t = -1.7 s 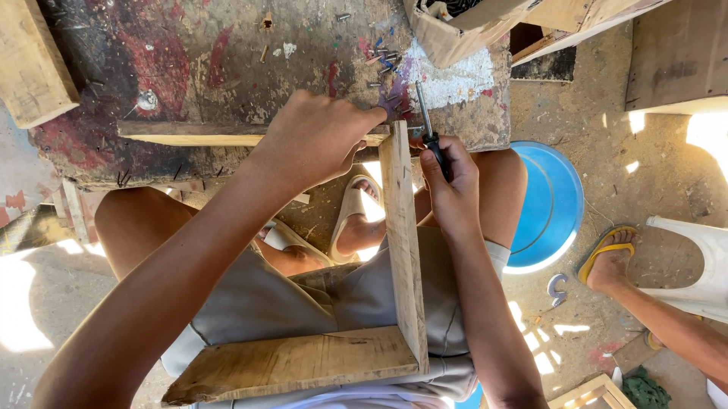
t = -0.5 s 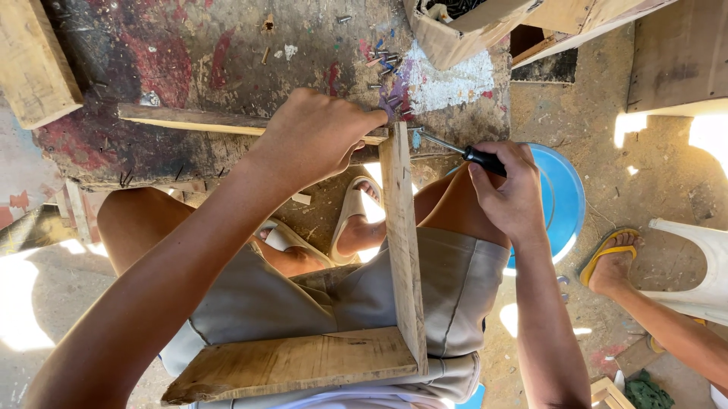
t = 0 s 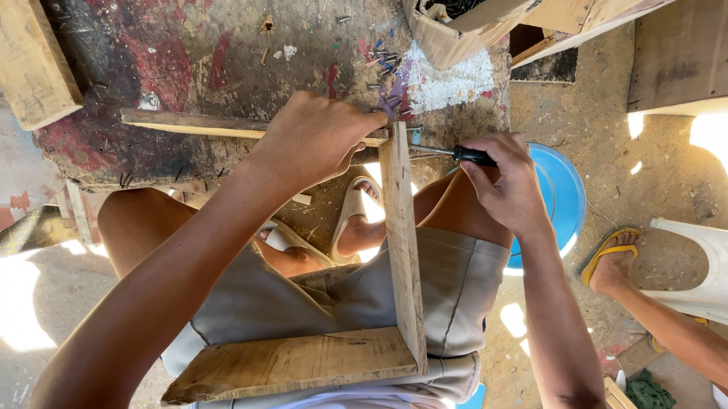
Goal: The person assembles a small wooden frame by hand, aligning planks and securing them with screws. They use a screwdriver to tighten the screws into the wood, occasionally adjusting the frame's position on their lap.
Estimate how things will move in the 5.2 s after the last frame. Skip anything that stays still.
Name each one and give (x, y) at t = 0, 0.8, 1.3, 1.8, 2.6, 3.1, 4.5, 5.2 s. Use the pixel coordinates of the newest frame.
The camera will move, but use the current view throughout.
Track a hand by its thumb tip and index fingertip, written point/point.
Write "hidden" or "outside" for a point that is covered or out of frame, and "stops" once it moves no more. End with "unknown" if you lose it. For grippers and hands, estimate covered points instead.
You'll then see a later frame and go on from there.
short wooden plank: (250, 128) (249, 131) (231, 149) (229, 151) (244, 126) (248, 128) (248, 129) (253, 133)
left hand: (357, 144)/(373, 128) (346, 146)/(363, 134) (295, 164)/(329, 165) (293, 170)/(321, 161) (334, 136)/(366, 126) (349, 145)/(367, 129) (351, 143)/(373, 125) (351, 147)/(373, 129)

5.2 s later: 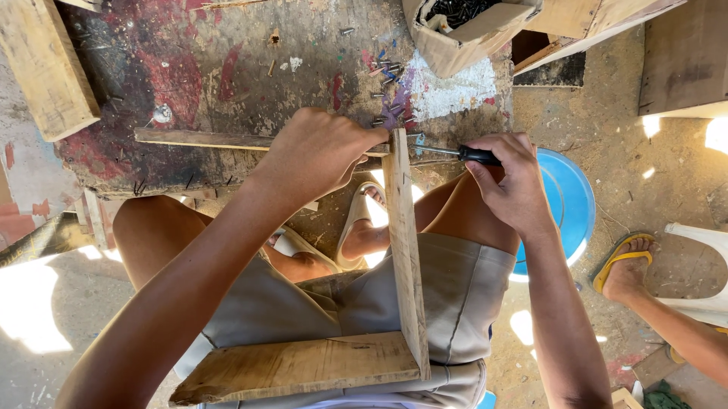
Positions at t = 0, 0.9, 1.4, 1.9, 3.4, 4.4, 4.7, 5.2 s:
black-handled screwdriver: (461, 153) (462, 152) (461, 152) (463, 154) (466, 148) (464, 146) (464, 144) (567, 199)
L-shaped wooden frame with screws: (406, 267) (406, 267) (406, 267) (406, 267) (406, 267) (406, 267) (406, 267) (428, 326)
short wooden plank: (262, 143) (260, 140) (263, 143) (264, 148) (262, 142) (263, 141) (263, 142) (202, 223)
left hand: (356, 155)/(378, 138) (357, 156)/(375, 138) (360, 155)/(375, 138) (361, 155)/(374, 136) (367, 150)/(380, 128) (365, 150)/(379, 129) (365, 153)/(380, 133) (354, 210)/(377, 220)
right hand: (468, 161)/(465, 145) (469, 161)/(466, 146) (468, 160)/(465, 145) (469, 162)/(466, 148) (472, 155)/(466, 138) (469, 153)/(464, 138) (475, 150)/(473, 137) (606, 211)/(597, 177)

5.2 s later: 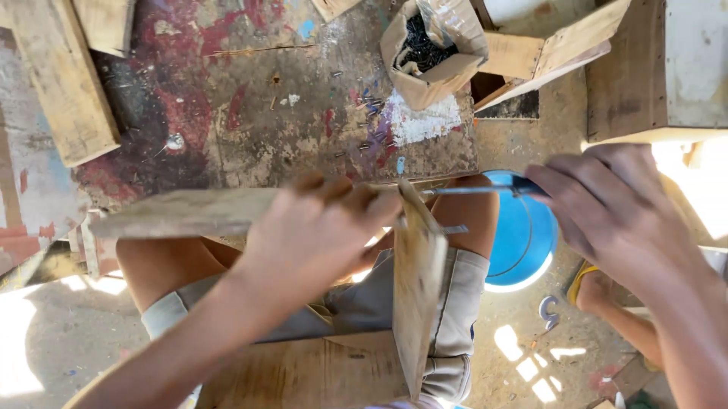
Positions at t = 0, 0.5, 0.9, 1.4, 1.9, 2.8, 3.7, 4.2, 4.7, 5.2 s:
black-handled screwdriver: (512, 187) (484, 247) (503, 240) (413, 21) outside outside outside outside outside outside
L-shaped wooden frame with screws: (416, 295) (404, 304) (410, 300) (459, 217) (326, 74) (316, 69) (340, 13) outside outside outside
short wooden plank: (239, 211) (281, 232) (264, 245) (231, 175) (215, 167) (144, 114) (218, 107) (278, 83) (362, 46) (359, 55)
left hand: (355, 202)/(374, 207) (381, 233)/(394, 230) (348, 234)/(373, 208) (245, 179)/(206, 158) (240, 132)/(173, 100) (207, 126)/(156, 74) (246, 120)/(183, 12) (389, 127)/outside (478, 97)/outside (473, 105)/outside
right hand: (539, 194)/(530, 170) (472, 237)/(457, 232) (476, 222)/(460, 238) (386, 68)/(444, 103) outside (284, 2)/outside outside outside outside outside

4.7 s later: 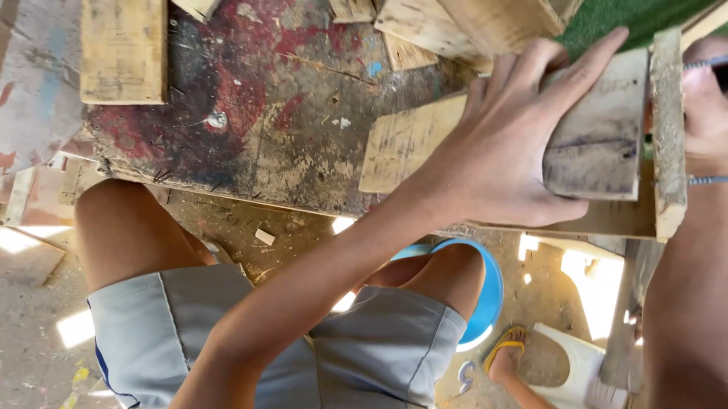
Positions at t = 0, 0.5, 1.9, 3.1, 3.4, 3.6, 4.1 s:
black-handled screwdriver: (721, 75) outside (663, 87) (673, 89) (672, 88) (658, 87) (633, 91)
L-shaped wooden frame with screws: (669, 153) (658, 154) (578, 181) (585, 177) (586, 177) (574, 173) (556, 169)
short wooden plank: (512, 136) (513, 144) (416, 177) (420, 170) (421, 171) (415, 165) (397, 160)
left hand: (581, 205)/(618, 36) (582, 211)/(610, 40) (482, 232)/(478, 78) (489, 230)/(494, 70) (494, 228)/(496, 67) (477, 223)/(482, 66) (455, 219)/(456, 64)
right hand: (692, 69)/(680, 92) (674, 70)/(687, 107) (574, 87)/(619, 122) (583, 88)/(622, 123) (586, 84)/(625, 122) (569, 81)/(611, 123) (547, 81)/(584, 117)

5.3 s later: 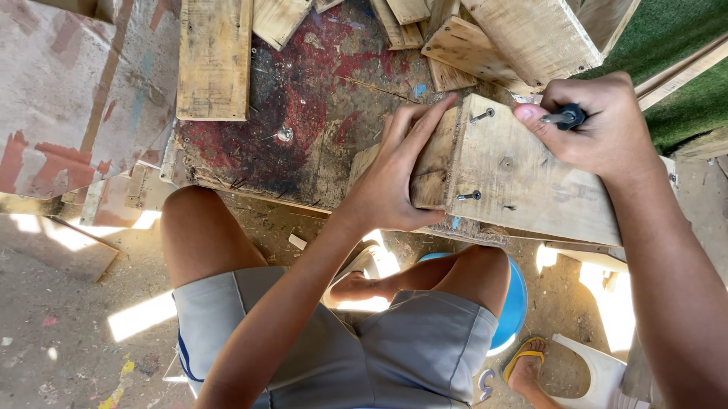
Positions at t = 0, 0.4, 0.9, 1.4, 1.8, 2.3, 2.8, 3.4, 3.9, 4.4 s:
black-handled screwdriver: (564, 117) (553, 121) (550, 115) (539, 118) (548, 116) (552, 117) (548, 119) (552, 126) (554, 124) (595, 114)
L-shaped wooden frame with screws: (540, 176) (544, 182) (552, 180) (545, 185) (548, 182) (549, 181) (547, 182) (550, 187) (552, 186) (565, 174)
short wooden plank: (419, 165) (441, 161) (462, 156) (458, 160) (470, 157) (461, 158) (454, 161) (452, 164) (445, 166) (451, 164)
left hand: (455, 213)/(448, 97) (483, 234)/(456, 76) (493, 244)/(497, 80) (495, 227)/(492, 89) (506, 225)/(506, 87) (501, 224)/(503, 88) (496, 234)/(495, 89) (492, 236)/(495, 89) (484, 237)/(485, 90) (484, 241)/(484, 84)
right hand: (515, 108)/(561, 132) (511, 110)/(557, 131) (507, 113)/(549, 125) (503, 113)/(546, 125) (511, 113)/(555, 127) (512, 113)/(559, 124) (508, 114)/(553, 125) (512, 114)/(555, 131) (512, 113)/(558, 129) (543, 97)/(589, 123)

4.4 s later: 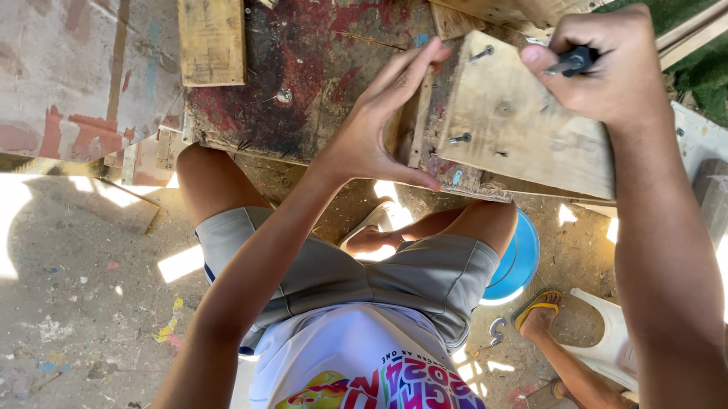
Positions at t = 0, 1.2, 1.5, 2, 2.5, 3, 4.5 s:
black-handled screwdriver: (571, 62) (528, 83) (527, 81) (527, 78) (524, 78) (548, 17) (518, 27)
L-shaped wooden frame with screws: (532, 127) (511, 138) (511, 138) (510, 139) (515, 144) (555, 131) (555, 131)
left hand: (442, 194)/(434, 42) (443, 194)/(437, 40) (441, 195)/(436, 43) (428, 184)/(442, 41) (438, 184)/(454, 43) (429, 185)/(447, 47) (425, 186)/(446, 49)
right hand: (519, 47)/(565, 73) (492, 65)/(534, 84) (491, 64)/(533, 84) (489, 64)/(529, 80) (487, 62)/(536, 83) (577, 42)/outside (591, 40)/outside

